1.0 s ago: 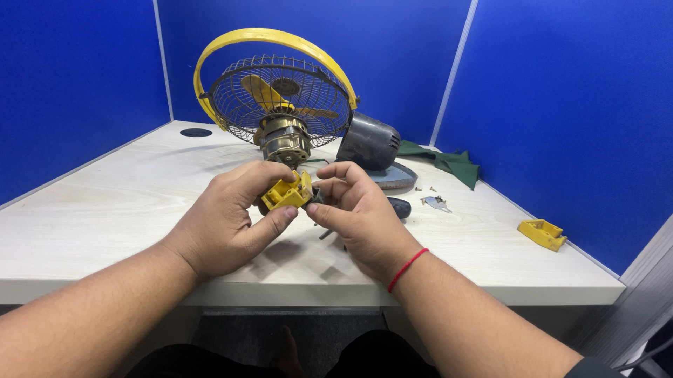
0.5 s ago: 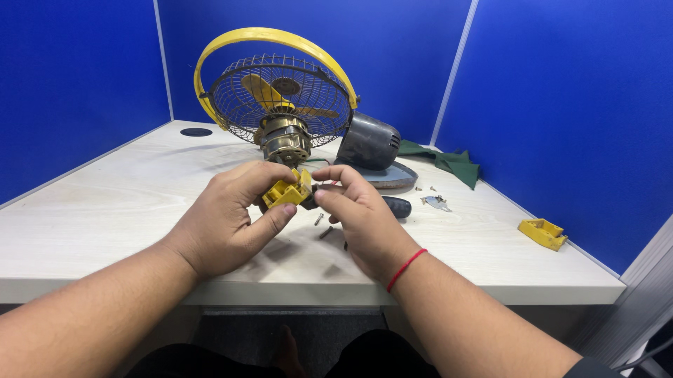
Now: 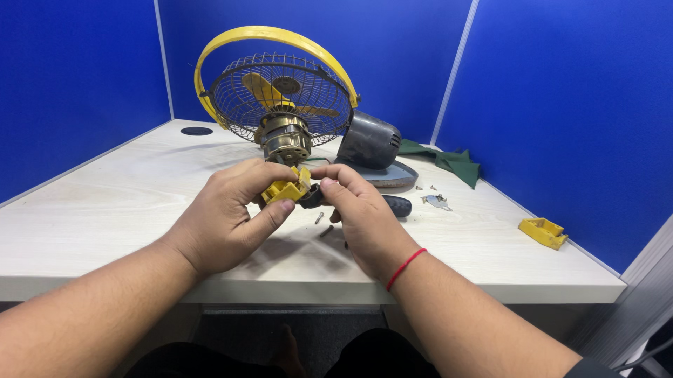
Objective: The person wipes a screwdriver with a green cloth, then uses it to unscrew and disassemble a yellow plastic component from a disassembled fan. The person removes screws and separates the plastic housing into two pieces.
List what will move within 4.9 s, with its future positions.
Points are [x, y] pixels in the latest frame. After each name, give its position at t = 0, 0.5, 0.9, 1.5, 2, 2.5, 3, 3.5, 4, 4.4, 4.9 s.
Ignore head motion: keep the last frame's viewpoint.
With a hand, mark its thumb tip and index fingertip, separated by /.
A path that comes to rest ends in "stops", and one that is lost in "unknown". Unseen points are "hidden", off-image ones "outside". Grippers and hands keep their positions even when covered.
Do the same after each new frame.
right hand: [319, 186]/[306, 174] [309, 218]/[325, 160] [313, 214]/[325, 171] [306, 214]/[319, 171] [306, 218]/[321, 169] [298, 218]/[313, 176] [309, 203]/[309, 175] [314, 204]/[308, 171] [310, 196]/[306, 168] [306, 214]/[321, 169] [309, 205]/[325, 172]

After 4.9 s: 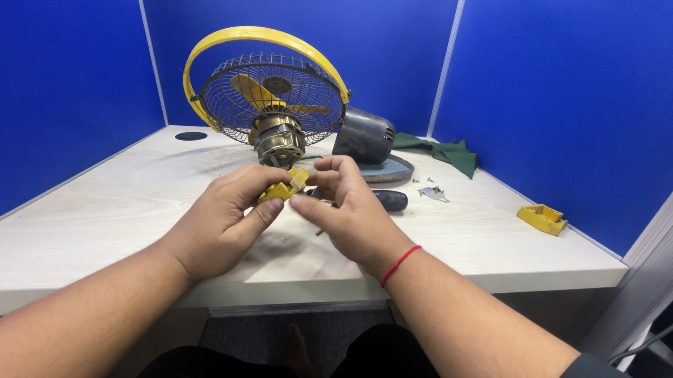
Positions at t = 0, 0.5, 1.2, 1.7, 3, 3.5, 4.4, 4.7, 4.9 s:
yellow plastic housing half: [284, 186] [281, 179] [287, 188] [285, 186] [290, 193] [273, 167] [380, 187] [471, 205] [480, 202]
small black switch: [312, 194] [309, 189] [314, 200] [311, 198] [317, 207] [319, 193] [417, 210] [472, 208] [499, 207]
left hand: [279, 203]/[292, 183] [276, 194]/[287, 178] [281, 203]/[296, 185] [280, 200]/[292, 187] [285, 208]/[299, 192] [272, 186]/[280, 166] [286, 218]/[286, 170] [289, 222]/[292, 184] [292, 223]/[293, 185]
right hand: [300, 203]/[315, 169] [299, 202]/[316, 178] [290, 213]/[309, 181] [293, 210]/[317, 183] [291, 221]/[312, 182] [306, 205]/[308, 178] [381, 210]/[393, 186] [469, 219]/[489, 193] [483, 214]/[505, 195]

